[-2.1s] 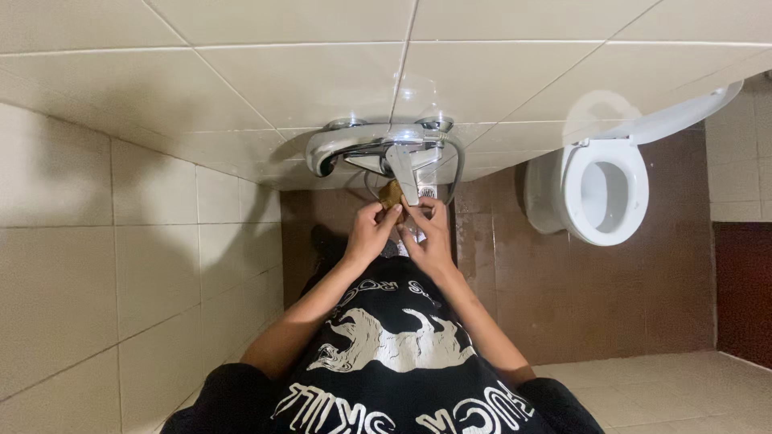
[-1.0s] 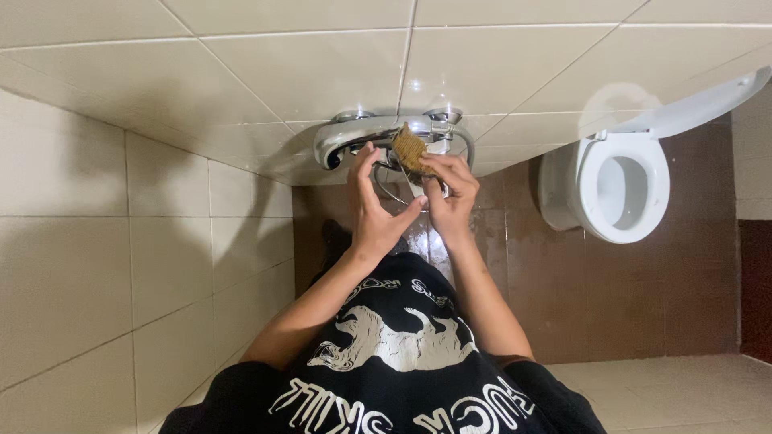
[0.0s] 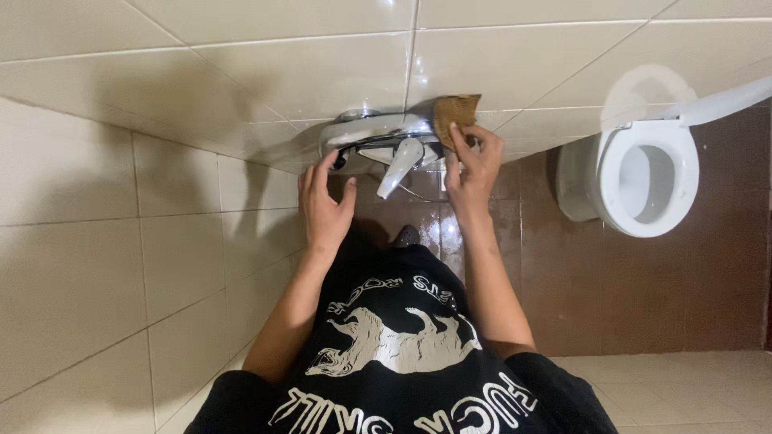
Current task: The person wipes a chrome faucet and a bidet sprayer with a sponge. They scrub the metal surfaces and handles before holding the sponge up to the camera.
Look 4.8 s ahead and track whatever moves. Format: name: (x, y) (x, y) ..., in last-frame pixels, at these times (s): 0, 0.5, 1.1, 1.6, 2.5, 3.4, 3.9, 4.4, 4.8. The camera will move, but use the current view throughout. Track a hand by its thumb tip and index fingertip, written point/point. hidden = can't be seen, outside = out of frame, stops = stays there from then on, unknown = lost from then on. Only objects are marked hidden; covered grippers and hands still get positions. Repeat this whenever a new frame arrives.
yellow-brown sponge pad: (455, 119) (458, 121) (420, 121) (412, 152) (375, 207) (411, 184) (381, 196) (373, 196) (385, 195)
left hand: (351, 181)/(335, 153) (353, 185)/(334, 144) (344, 174)/(330, 142) (362, 192)/(345, 166) (353, 218)/(356, 190) (350, 194)/(376, 192) (350, 190)/(384, 193) (351, 190)/(381, 190) (357, 191)/(389, 200)
right hand: (452, 154)/(452, 125) (462, 150)/(461, 127) (437, 141)/(433, 129) (376, 178)/(412, 149) (362, 242)/(366, 219) (398, 217)/(404, 196) (376, 235)/(372, 209) (370, 234)/(361, 210) (391, 221)/(382, 207)

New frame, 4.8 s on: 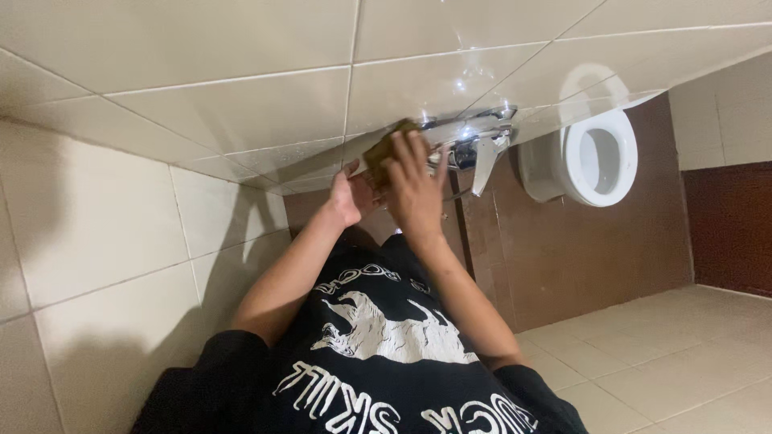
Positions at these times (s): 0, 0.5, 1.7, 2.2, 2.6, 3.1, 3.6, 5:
yellow-brown sponge pad: (393, 152) (402, 149) (427, 159) (394, 138) (384, 141) (379, 130) (375, 147) (382, 143)
chrome faucet lever handle: (485, 165) (485, 165) (485, 165) (485, 165) (381, 169) (375, 162) (369, 165) (376, 154)
left hand: (358, 158)/(389, 166) (349, 161)/(386, 167) (376, 197)/(342, 176) (377, 191)/(320, 167) (385, 184)/(377, 181) (385, 180)/(378, 176) (371, 190)/(366, 174) (388, 184)/(372, 143)
right hand: (399, 179)/(391, 163) (403, 177)/(396, 158) (444, 185)/(428, 164) (408, 156)/(401, 143) (404, 163)/(393, 151) (400, 154)/(387, 139) (392, 188)/(372, 152) (402, 171)/(384, 133)

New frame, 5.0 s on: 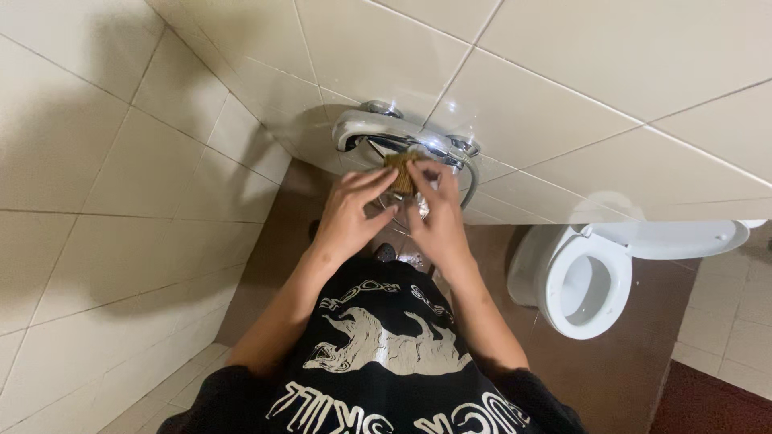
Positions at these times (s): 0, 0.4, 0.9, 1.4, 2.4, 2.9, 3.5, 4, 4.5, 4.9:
yellow-brown sponge pad: (404, 172) (398, 171) (403, 158) (394, 188) (411, 156) (405, 185) (393, 176) (457, 187) (426, 182) (427, 177)
chrome faucet lever handle: (399, 184) (399, 184) (399, 184) (399, 184) (394, 176) (401, 174) (393, 173) (392, 181) (387, 173) (387, 171)
left hand: (395, 210)/(396, 169) (389, 206)/(387, 168) (396, 201)/(394, 155) (395, 220)/(374, 186) (391, 198)/(389, 169) (402, 215)/(394, 192) (388, 209)/(383, 171) (387, 208)/(382, 177) (371, 187)/(382, 164) (373, 187)/(377, 164)
right hand: (412, 203)/(410, 164) (411, 203)/(403, 167) (417, 189)/(412, 152) (388, 215)/(386, 179) (415, 185)/(423, 160) (416, 215)/(416, 189) (406, 208)/(404, 185) (459, 204)/(465, 194) (420, 207)/(425, 182) (415, 205)/(419, 175)

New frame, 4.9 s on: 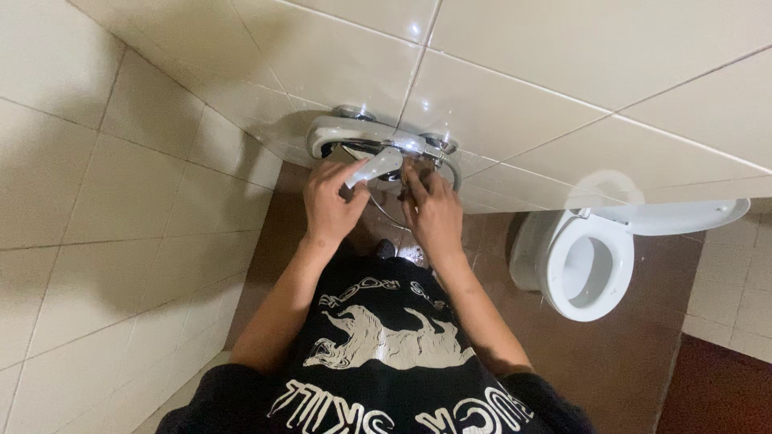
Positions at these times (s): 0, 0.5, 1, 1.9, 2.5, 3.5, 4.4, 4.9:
yellow-brown sponge pad: (417, 169) (418, 172) (415, 170) (403, 140) (420, 177) (435, 199) (446, 198) (421, 212)
chrome faucet lever handle: (375, 166) (385, 170) (384, 167) (382, 181) (391, 188) (423, 216) stops
left hand: (363, 183)/(365, 159) (381, 187)/(375, 163) (381, 186)/(374, 157) (341, 212)/(344, 196) (375, 217)/(375, 197) (404, 224)/(409, 212) (392, 227)/(399, 218) (391, 245)/(398, 221)
right hand: (407, 198)/(410, 167) (404, 195)/(413, 165) (409, 189)/(411, 175) (414, 165)/(408, 144) (418, 196)/(424, 172) (436, 219)/(429, 209) (438, 226)/(443, 202) (406, 246)/(423, 203)

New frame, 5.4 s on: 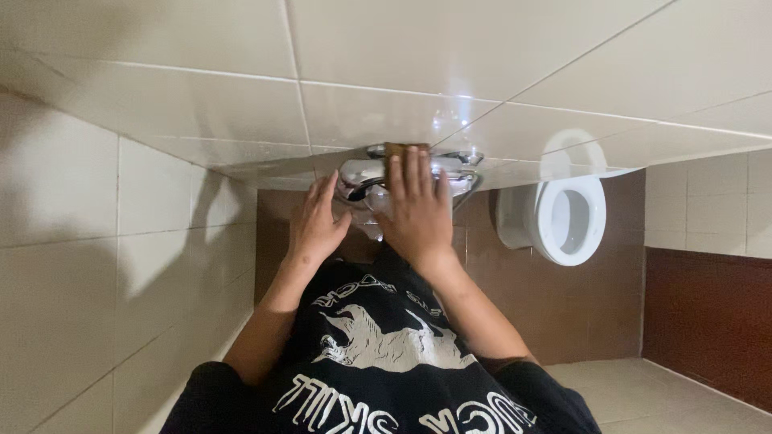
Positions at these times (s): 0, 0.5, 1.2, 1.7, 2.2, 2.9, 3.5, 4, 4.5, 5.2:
yellow-brown sponge pad: (407, 160) (353, 157) (418, 157) (455, 150) (457, 164) (456, 165) (452, 177) (396, 197) (397, 181) (385, 181)
left hand: (348, 215)/(330, 172) (349, 220)/(338, 179) (357, 218)/(335, 175) (367, 232)/(365, 203) (384, 232)/(386, 210) (380, 242)/(384, 225) (373, 241)/(369, 227) (379, 224)/(372, 197) (384, 211)/(402, 176) (398, 217)/(397, 166)
right hand: (374, 215)/(398, 153) (351, 218)/(350, 164) (402, 181)/(441, 140) (465, 159)/(462, 140) (430, 197)/(448, 166) (432, 188)/(449, 168) (426, 204)/(443, 183) (401, 208)/(404, 190) (402, 205)/(404, 194) (415, 210)/(413, 209)

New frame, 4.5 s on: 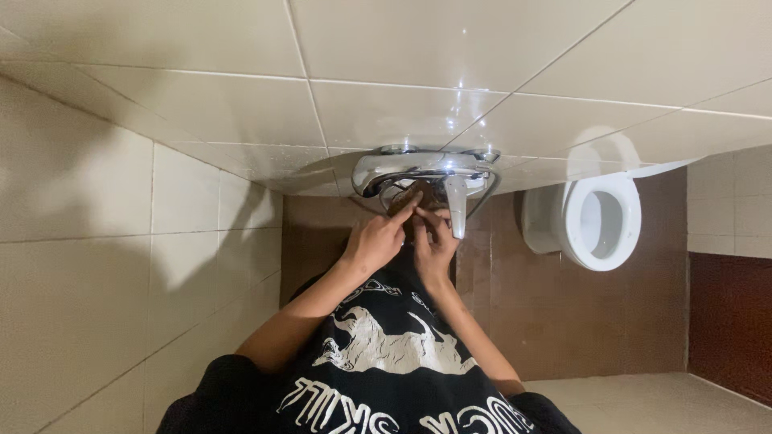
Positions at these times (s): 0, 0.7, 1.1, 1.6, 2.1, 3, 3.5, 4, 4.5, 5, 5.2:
yellow-brown sponge pad: (413, 197) (400, 196) (394, 195) (415, 237) (455, 226) (448, 201) (449, 195) (454, 229) (460, 213) (431, 179) (412, 183)
chrome faucet lever handle: (456, 205) (456, 205) (456, 205) (456, 205) (456, 205) (456, 205) (456, 205) (456, 205) (419, 214) (386, 201) (367, 198)
left hand: (399, 227)/(417, 192) (413, 232)/(413, 182) (412, 223)/(413, 189) (409, 250)/(412, 241) (440, 228)/(469, 231) (455, 232)/(456, 205) (453, 246)/(460, 204) (447, 275)/(444, 224) (427, 248)/(414, 199) (397, 219)/(392, 200) (374, 203)/(374, 186)
right hand: (418, 221)/(420, 210) (431, 226)/(428, 225) (444, 223)/(443, 222) (450, 246)/(457, 238) (495, 246)/(463, 211) (467, 221)/(460, 180) (466, 222)/(461, 178) (463, 268)/(448, 208) (464, 228)/(461, 207) (431, 198)/(432, 174) (403, 199)/(405, 176)

